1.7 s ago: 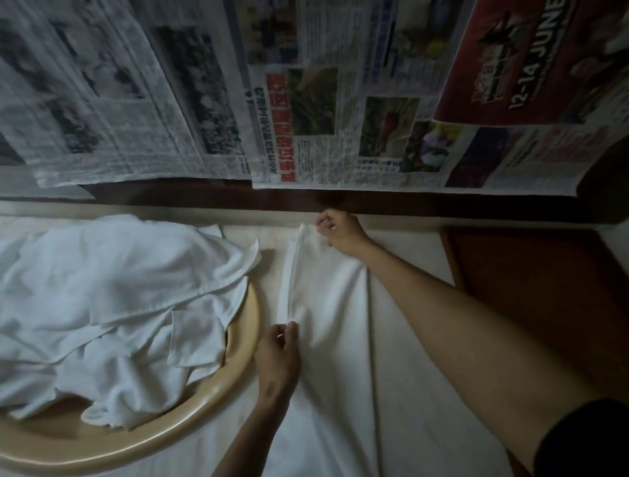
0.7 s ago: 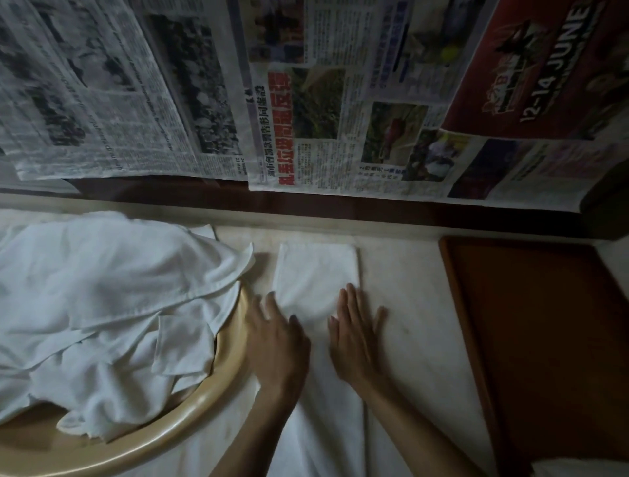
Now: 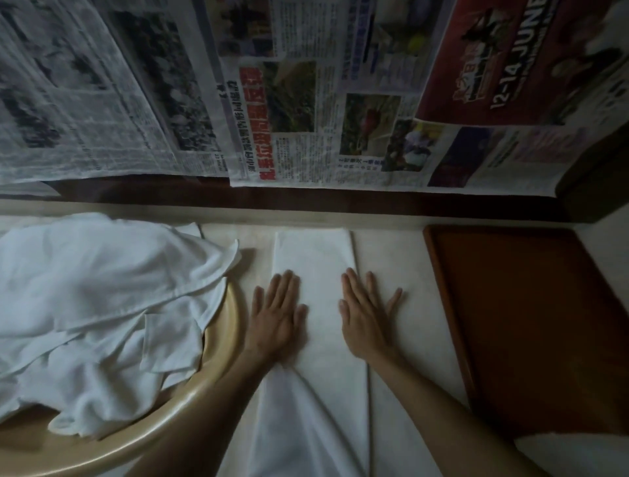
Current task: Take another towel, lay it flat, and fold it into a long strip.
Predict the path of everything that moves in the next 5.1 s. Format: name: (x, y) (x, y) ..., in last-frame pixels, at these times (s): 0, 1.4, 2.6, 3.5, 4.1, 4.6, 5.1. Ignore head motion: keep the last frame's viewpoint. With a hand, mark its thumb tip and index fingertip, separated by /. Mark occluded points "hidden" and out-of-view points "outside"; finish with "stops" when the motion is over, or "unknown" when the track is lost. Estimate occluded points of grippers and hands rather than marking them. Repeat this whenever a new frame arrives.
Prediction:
white hand towel: (316, 354) (318, 416) (312, 424) (316, 413) (312, 390) (322, 396) (331, 411)
left hand: (304, 305)/(296, 276) (327, 355)/(330, 321) outside/(260, 476) (315, 456)/(309, 416) (330, 359)/(330, 322) (309, 368)/(297, 333) (329, 390)/(321, 360)
right hand: (341, 301)/(345, 280) (374, 474)/(382, 457) (325, 425)/(318, 397) (344, 417)/(355, 382) (345, 418)/(357, 376) (347, 392)/(360, 353) (357, 389)/(356, 356)

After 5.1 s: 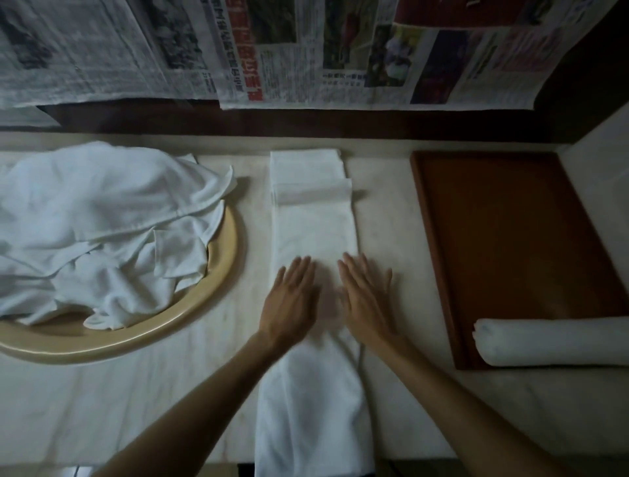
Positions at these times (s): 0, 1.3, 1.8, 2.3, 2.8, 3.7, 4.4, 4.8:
white hand towel: (319, 305) (316, 289) (314, 292) (317, 295) (319, 293) (316, 292) (313, 293) (315, 299)
left hand: (317, 285)/(311, 267) (290, 305)/(302, 285) (287, 399)/(270, 387) (293, 375)/(280, 352) (310, 312)/(295, 283) (311, 303)/(299, 281) (293, 368)/(286, 332) (302, 432)/(295, 431)
right hand: (342, 287)/(342, 264) (284, 441)/(288, 426) (335, 360)/(340, 326) (350, 355)/(354, 324) (351, 359)/(359, 326) (351, 360)/(358, 325) (351, 358)/(356, 324) (321, 441)/(326, 424)

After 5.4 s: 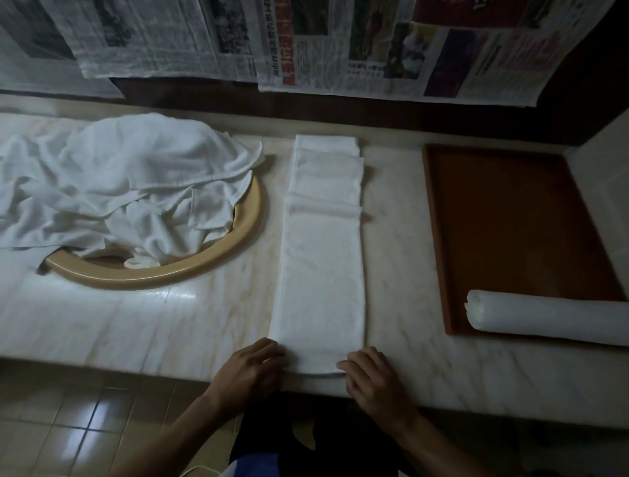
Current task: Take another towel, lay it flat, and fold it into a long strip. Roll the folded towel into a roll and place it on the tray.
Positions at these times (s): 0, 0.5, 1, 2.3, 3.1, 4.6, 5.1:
left hand: (285, 376)/(289, 365) (267, 383)/(278, 362) (266, 350)/(273, 351) (279, 368)/(281, 363) (274, 332)/(281, 333) (262, 381)/(274, 382) (311, 400)/(316, 382)
right hand: (347, 370)/(341, 367) (365, 387)/(351, 372) (361, 363)/(354, 363) (350, 372)/(341, 369) (353, 338)/(348, 338) (328, 383)/(325, 381) (330, 377)/(328, 380)

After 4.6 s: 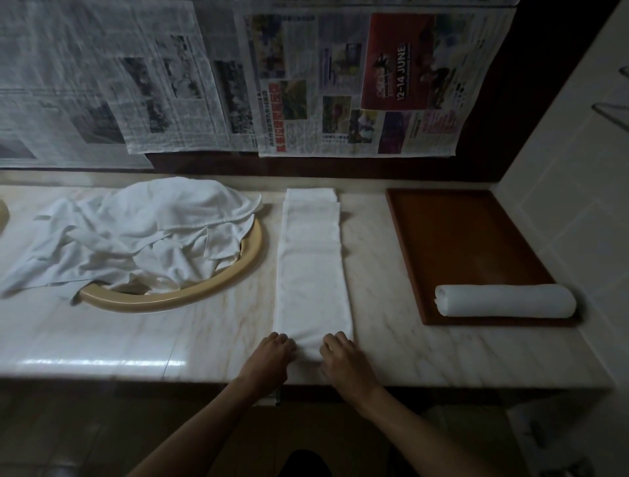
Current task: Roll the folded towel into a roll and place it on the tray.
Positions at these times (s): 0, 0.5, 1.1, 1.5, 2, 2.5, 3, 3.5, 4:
left hand: (271, 381)/(282, 378) (316, 391)/(319, 372) (306, 351)/(317, 346) (315, 397)/(319, 371) (306, 351)/(318, 340) (314, 403)/(319, 376) (324, 382)/(319, 366) (309, 388)/(317, 366) (324, 360)/(320, 348)
right hand: (330, 374)/(327, 370) (330, 371)/(329, 371) (330, 368)/(321, 356) (340, 371)/(325, 363) (338, 371)/(328, 352) (337, 374)/(324, 365) (337, 378)/(329, 359) (330, 363)/(320, 360) (332, 363)/(328, 346)

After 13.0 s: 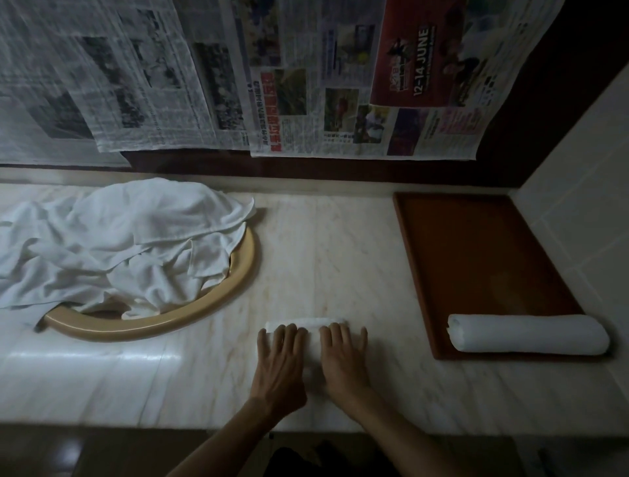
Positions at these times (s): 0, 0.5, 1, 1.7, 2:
white hand towel: hidden (312, 334) (309, 338) (381, 260) (410, 226)

